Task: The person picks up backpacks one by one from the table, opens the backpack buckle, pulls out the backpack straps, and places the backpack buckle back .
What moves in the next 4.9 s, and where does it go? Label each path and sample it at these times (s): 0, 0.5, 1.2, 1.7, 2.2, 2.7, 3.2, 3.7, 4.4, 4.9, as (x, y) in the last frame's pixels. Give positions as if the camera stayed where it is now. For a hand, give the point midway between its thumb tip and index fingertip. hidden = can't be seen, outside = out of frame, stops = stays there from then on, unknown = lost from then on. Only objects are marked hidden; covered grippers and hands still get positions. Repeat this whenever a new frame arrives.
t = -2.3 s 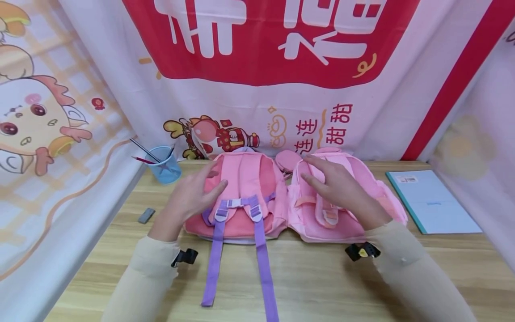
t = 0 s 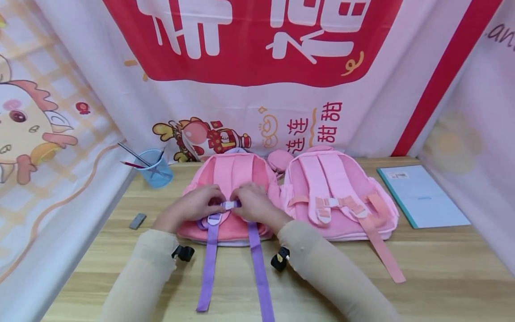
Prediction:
right hand: (228, 206) (229, 206) (228, 206) (228, 206) (227, 205) (229, 205) (225, 204) (230, 195) (239, 203) (233, 202)

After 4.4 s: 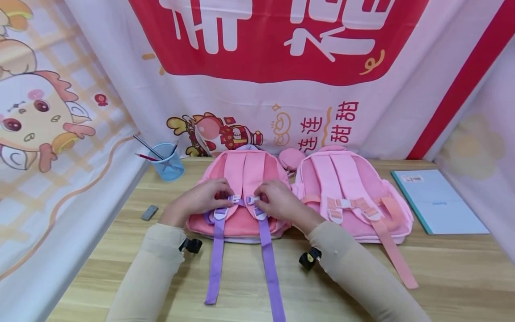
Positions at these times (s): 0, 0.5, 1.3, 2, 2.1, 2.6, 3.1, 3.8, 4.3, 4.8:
left hand: (231, 202) (229, 199) (228, 197) (226, 193) (226, 193) (224, 191) stops
right hand: (251, 200) (245, 199) (236, 201) (234, 194) (234, 193) (231, 188) (233, 187) (228, 187) (234, 189) (234, 189)

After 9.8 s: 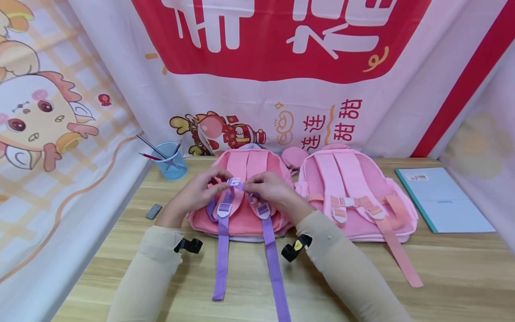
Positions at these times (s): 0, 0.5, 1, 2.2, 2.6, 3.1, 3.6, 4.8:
left hand: (227, 182) (227, 183) (229, 185) (229, 185) (230, 186) (233, 192) (235, 193) (237, 181)

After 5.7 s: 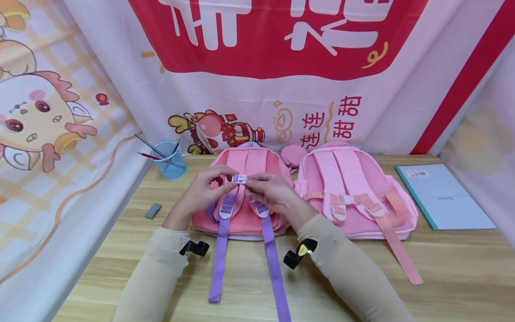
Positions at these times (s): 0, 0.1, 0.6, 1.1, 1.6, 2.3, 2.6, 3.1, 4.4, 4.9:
left hand: (234, 180) (234, 181) (235, 182) (235, 183) (236, 183) (239, 192) (240, 194) (240, 196) (238, 203) (236, 201)
right hand: (242, 180) (242, 179) (240, 181) (242, 179) (240, 180) (243, 180) (245, 177) (247, 177) (251, 176) (258, 175)

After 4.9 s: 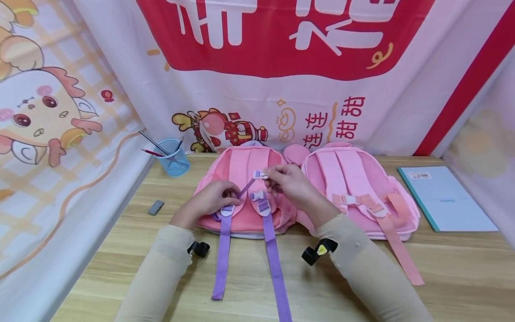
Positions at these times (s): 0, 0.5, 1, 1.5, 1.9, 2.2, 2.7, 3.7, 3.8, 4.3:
left hand: (238, 199) (237, 200) (237, 200) (237, 200) (237, 199) (238, 198) (240, 192) (287, 186) (292, 186) (318, 186)
right hand: (261, 174) (280, 183) (288, 195) (290, 199) (289, 200) (289, 198) (298, 186) (346, 188) (350, 188) (363, 189)

